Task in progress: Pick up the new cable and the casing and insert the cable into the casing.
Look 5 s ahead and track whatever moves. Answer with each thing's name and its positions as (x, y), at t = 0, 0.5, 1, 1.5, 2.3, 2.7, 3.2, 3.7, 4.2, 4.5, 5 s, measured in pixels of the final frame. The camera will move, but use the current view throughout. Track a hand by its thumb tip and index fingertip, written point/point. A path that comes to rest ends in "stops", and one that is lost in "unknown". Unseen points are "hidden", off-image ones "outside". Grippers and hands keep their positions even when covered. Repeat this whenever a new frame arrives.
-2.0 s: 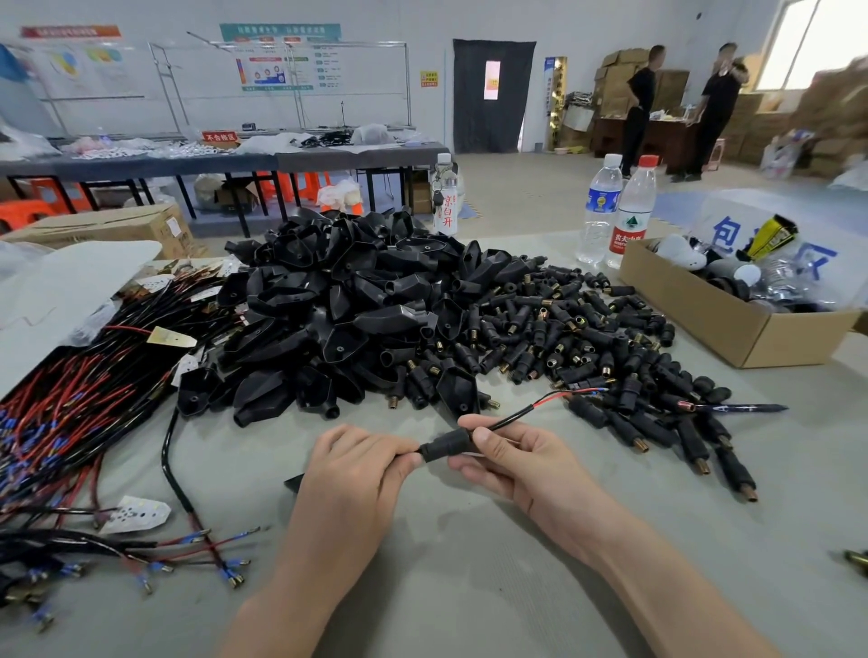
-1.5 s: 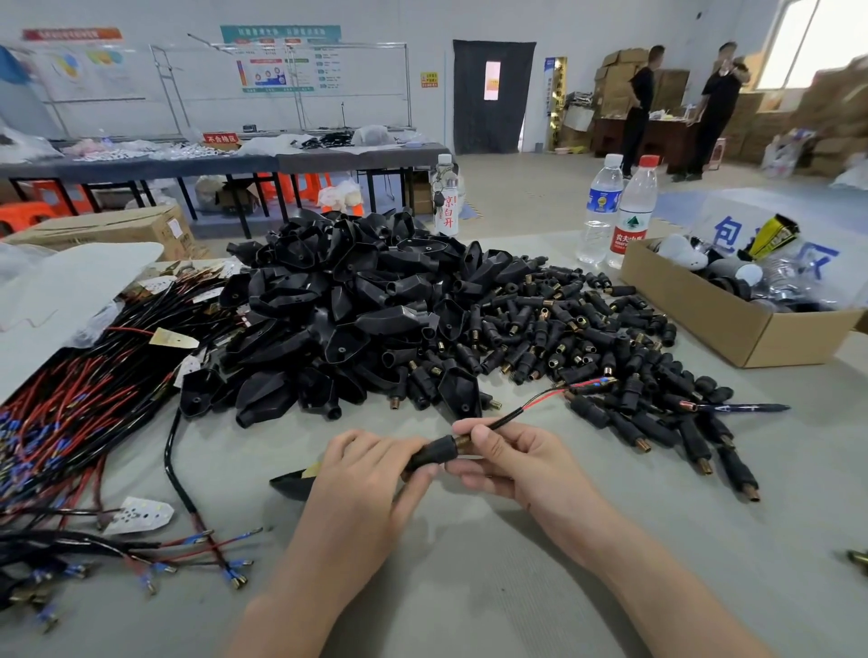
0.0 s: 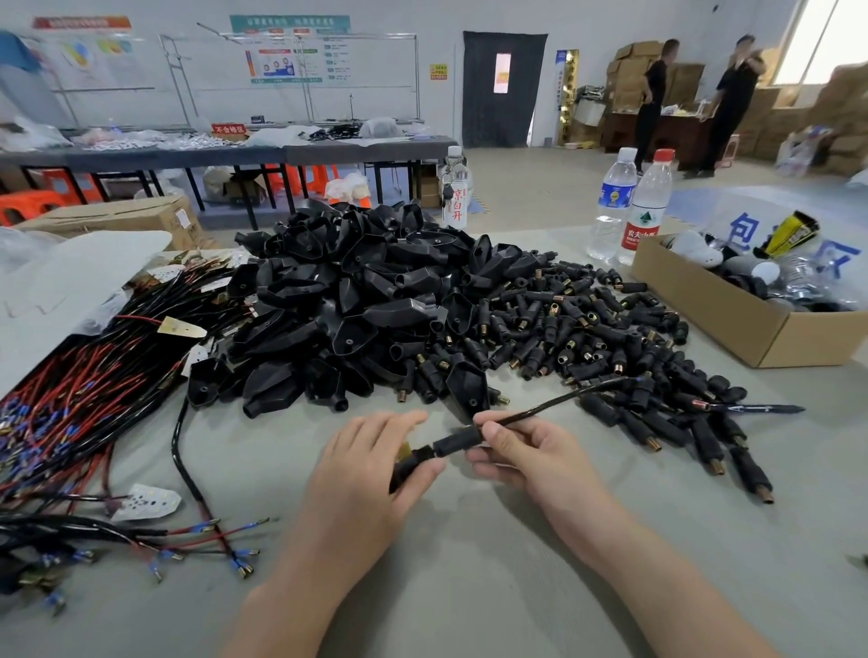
black casing assembly with stem and cable: (434, 450) (438, 436) (445, 436) (448, 438) (445, 430) (408, 443) outside outside stops
black cable with yellow LED board: (176, 450) (176, 450) (176, 450) (176, 450) (176, 450) (176, 450) (176, 450) (176, 450) (176, 450) (176, 450) (209, 466)
left hand: (438, 462)/(422, 425) (428, 463)/(427, 438) (435, 463)/(437, 433) (436, 462)/(442, 434) (425, 457)/(413, 446) (352, 495)/(338, 478) outside (41, 617)/(59, 541) (326, 499)/(330, 452) (281, 437)/(276, 408) (195, 435)/(189, 445)
right hand: (485, 428)/(474, 422) (497, 417)/(482, 405) (491, 417)/(475, 405) (505, 395)/(456, 408) (496, 413)/(479, 415) (439, 434)/(427, 445) outside (204, 502)/(161, 491) (445, 419)/(428, 400) (472, 402)/(460, 380) (478, 404)/(473, 373)

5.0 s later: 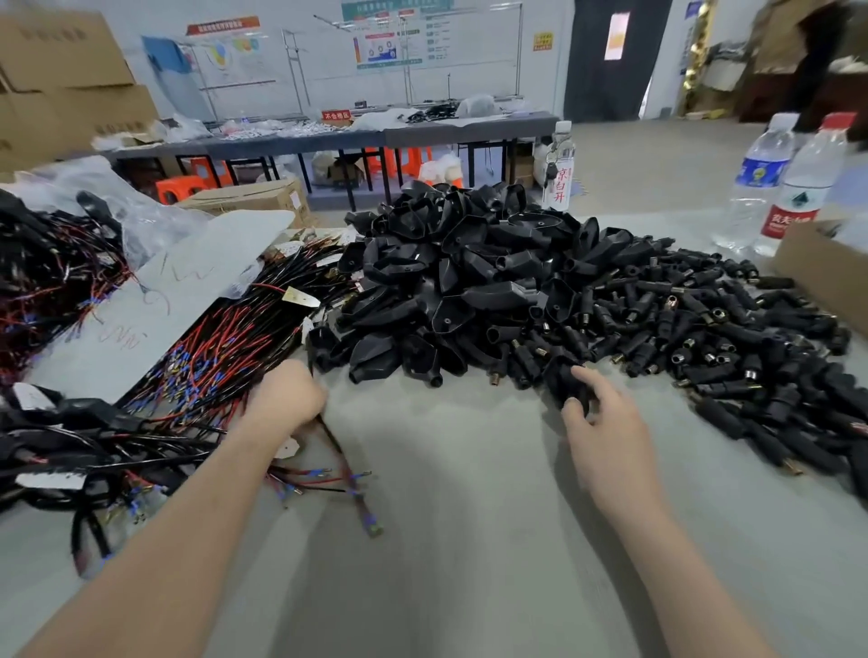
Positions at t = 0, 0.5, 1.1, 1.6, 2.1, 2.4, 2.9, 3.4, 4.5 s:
black cable with yellow LED board: (320, 421) (410, 396) (423, 405) (341, 389) (368, 401) (371, 399) (372, 401) (361, 405) (369, 409)
black plastic casing: (568, 384) (553, 394) (542, 394) (579, 397) (554, 421) (539, 415) (498, 429) (460, 412) (434, 400)
left hand: (310, 392)/(306, 400) (383, 379)/(397, 386) (482, 423)/(485, 426) (424, 378)/(433, 383) (454, 398)/(467, 402) (466, 404)/(473, 407) (464, 405)/(475, 406) (448, 396)/(461, 392) (429, 398)/(426, 393)
right hand: (578, 396)/(574, 363) (576, 410)/(568, 379) (562, 409)/(557, 402) (592, 382)/(570, 384) (549, 386)/(522, 387) (537, 371)/(508, 367) (507, 408)/(463, 398) (499, 407)/(476, 405) (526, 400)/(515, 389)

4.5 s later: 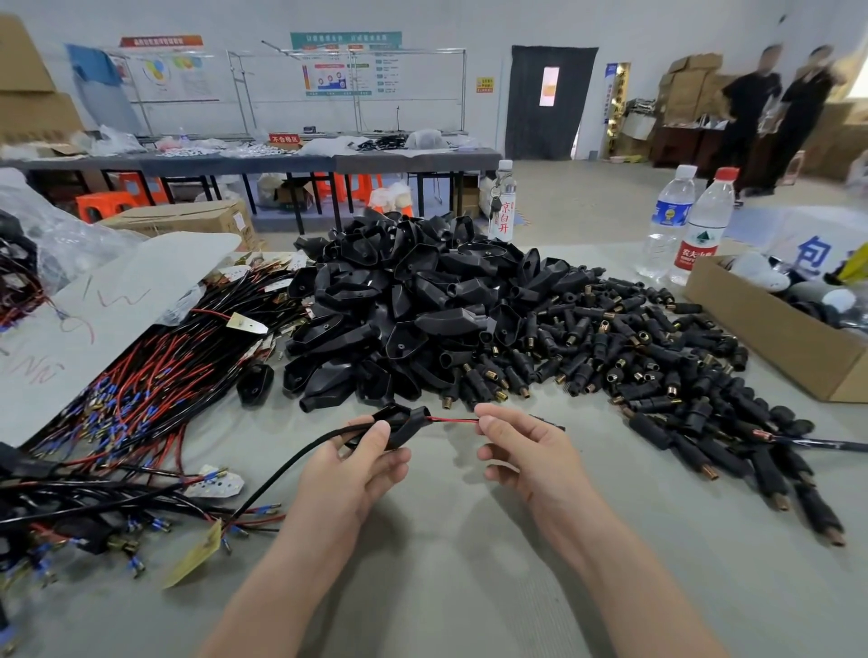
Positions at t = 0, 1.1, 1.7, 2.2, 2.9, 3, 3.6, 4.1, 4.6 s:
black cable with yellow LED board: (323, 440) (459, 403) (461, 407) (455, 407) (374, 451) (371, 452) (363, 452) stops
black plastic casing: (389, 426) (383, 426) (368, 427) (346, 434) (281, 423) stops
black stem with brass threaded tip: (549, 426) (549, 426) (549, 426) (549, 426) (535, 426) (534, 426) (525, 426) (501, 407) (501, 411)
left hand: (384, 425)/(382, 420) (381, 418)/(376, 421) (353, 427)/(356, 418) (327, 434)/(322, 403) (462, 433)/(474, 425) (463, 433)/(472, 433) (455, 444)/(457, 453) (443, 435)/(448, 446) (456, 440)/(460, 452)
right hand: (478, 422)/(468, 412) (605, 395)/(619, 384) (626, 398)/(641, 387) (612, 395)/(613, 381) (473, 414)/(461, 404) (483, 409)/(472, 395) (532, 429)/(521, 400) (501, 408)/(482, 405) (505, 404)/(488, 395)

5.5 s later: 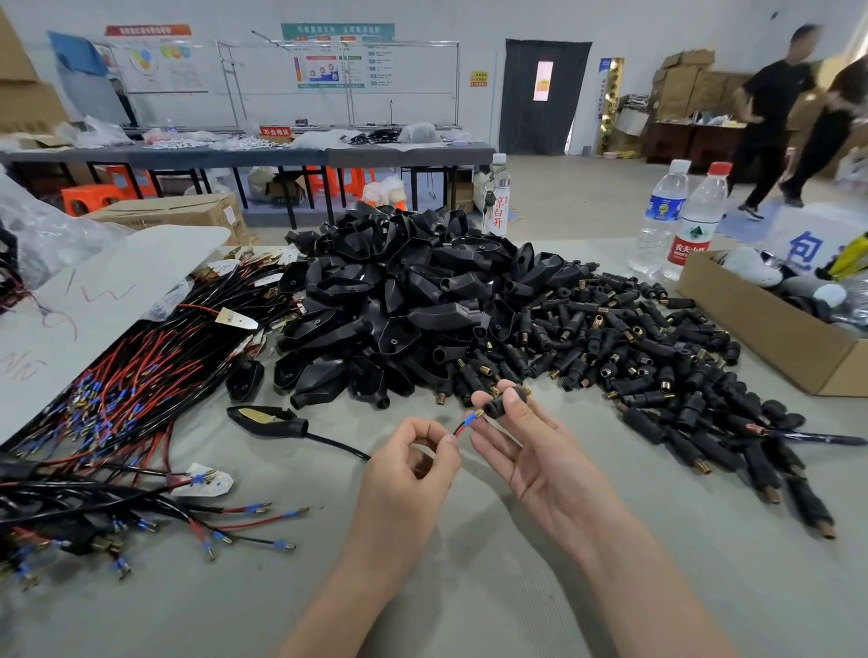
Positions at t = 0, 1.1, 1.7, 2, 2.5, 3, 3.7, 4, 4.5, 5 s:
black cable with yellow LED board: (353, 450) (345, 448) (325, 442) (376, 408) (346, 447) (336, 444) (346, 452) (342, 446) (354, 432) (385, 407)
black plastic casing: (269, 421) (267, 422) (261, 422) (257, 421) (278, 432) (279, 430) (261, 426) (261, 424) (286, 429) (286, 426)
black stem with brass threaded tip: (502, 403) (485, 414) (441, 438) (463, 417) (495, 421) (500, 420) (463, 439) (464, 438) (495, 417) (487, 418)
left hand: (451, 435)/(452, 448) (435, 424)/(444, 434) (394, 407)/(412, 418) (360, 392)/(377, 397) (452, 447)/(462, 439) (442, 439)/(449, 445) (451, 443)/(455, 441) (443, 426)/(448, 423) (436, 437)/(434, 449) (451, 462)/(445, 464)
right hand: (502, 394)/(490, 384) (477, 409)/(474, 392) (469, 406)/(435, 406) (497, 394)/(462, 389) (523, 389)/(484, 392) (525, 388)/(498, 398) (481, 400)/(445, 408) (483, 395)/(450, 394) (523, 387)/(494, 377) (516, 391)/(487, 380)

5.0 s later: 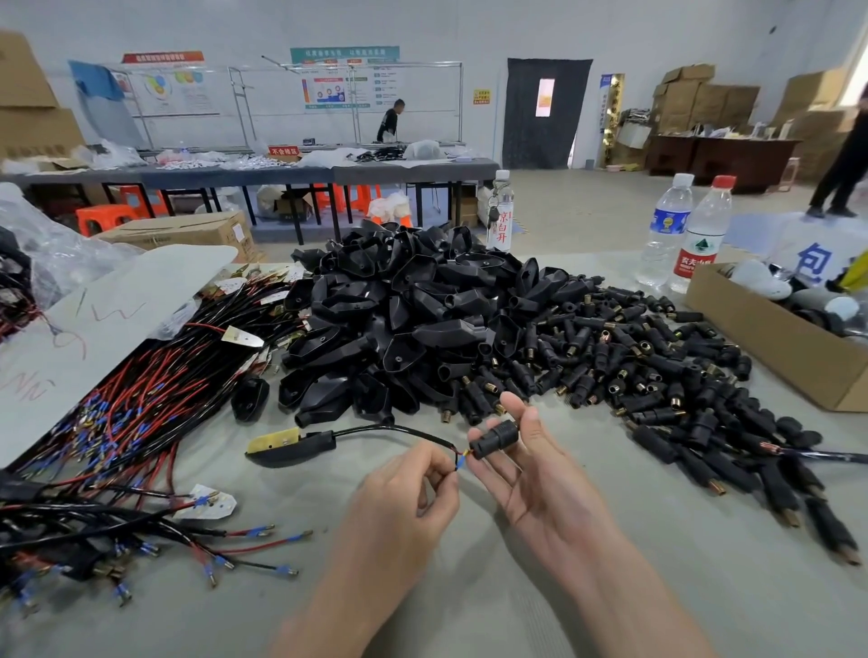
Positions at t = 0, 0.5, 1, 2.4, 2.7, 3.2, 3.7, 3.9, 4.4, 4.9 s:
black cable with yellow LED board: (391, 427) (381, 431) (372, 433) (382, 480) (392, 490) (361, 493) (364, 486) (365, 486) (364, 481) (361, 491)
black plastic casing: (290, 448) (290, 448) (284, 447) (310, 463) (313, 468) (304, 475) (302, 476) (302, 476) (292, 474) (292, 474)
black stem with brass threaded tip: (494, 438) (493, 443) (483, 442) (515, 468) (518, 471) (496, 461) (503, 462) (502, 462) (491, 460) (504, 456)
left hand: (457, 484)/(452, 486) (454, 472)/(459, 479) (445, 466)/(446, 481) (478, 502)/(465, 512) (495, 516)/(485, 517) (464, 473)/(449, 483) (474, 483)/(461, 491) (470, 486)/(458, 499) (465, 475)/(462, 483) (468, 458)/(463, 464)
right hand: (523, 410)/(494, 399) (522, 412)/(492, 402) (514, 413)/(482, 403) (527, 429)/(505, 428) (524, 433)/(506, 434) (512, 434)/(497, 433) (523, 443)/(502, 436) (523, 443)/(499, 435) (516, 440)/(486, 433) (529, 440)/(492, 430)

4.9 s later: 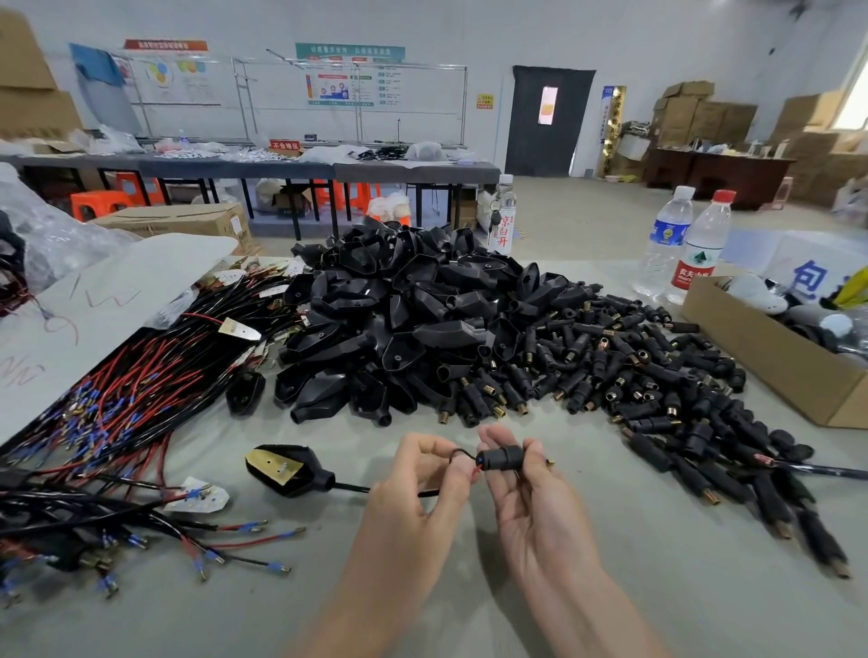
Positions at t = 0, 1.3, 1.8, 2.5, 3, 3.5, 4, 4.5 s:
black cable with yellow LED board: (358, 488) (353, 503) (339, 511) (334, 519) (323, 517) (323, 505) (319, 511) (328, 502)
black plastic casing: (289, 469) (282, 470) (272, 469) (272, 469) (263, 471) (256, 473) (257, 473) (250, 473)
black stem with brass threaded tip: (502, 459) (494, 462) (491, 459) (488, 463) (479, 454) (470, 440) (470, 449) (460, 448)
left hand: (468, 459)/(462, 466) (475, 474)/(468, 476) (459, 463)/(460, 466) (468, 481)/(456, 487) (453, 470)/(451, 474) (436, 448)/(440, 448) (443, 460)/(442, 462) (452, 458)/(451, 442)
right hand: (527, 444)/(490, 433) (517, 453)/(492, 438) (516, 450)/(492, 437) (511, 452)/(485, 438) (506, 436)/(475, 423) (497, 434)/(478, 416) (500, 434)/(474, 424) (497, 431)/(473, 417)

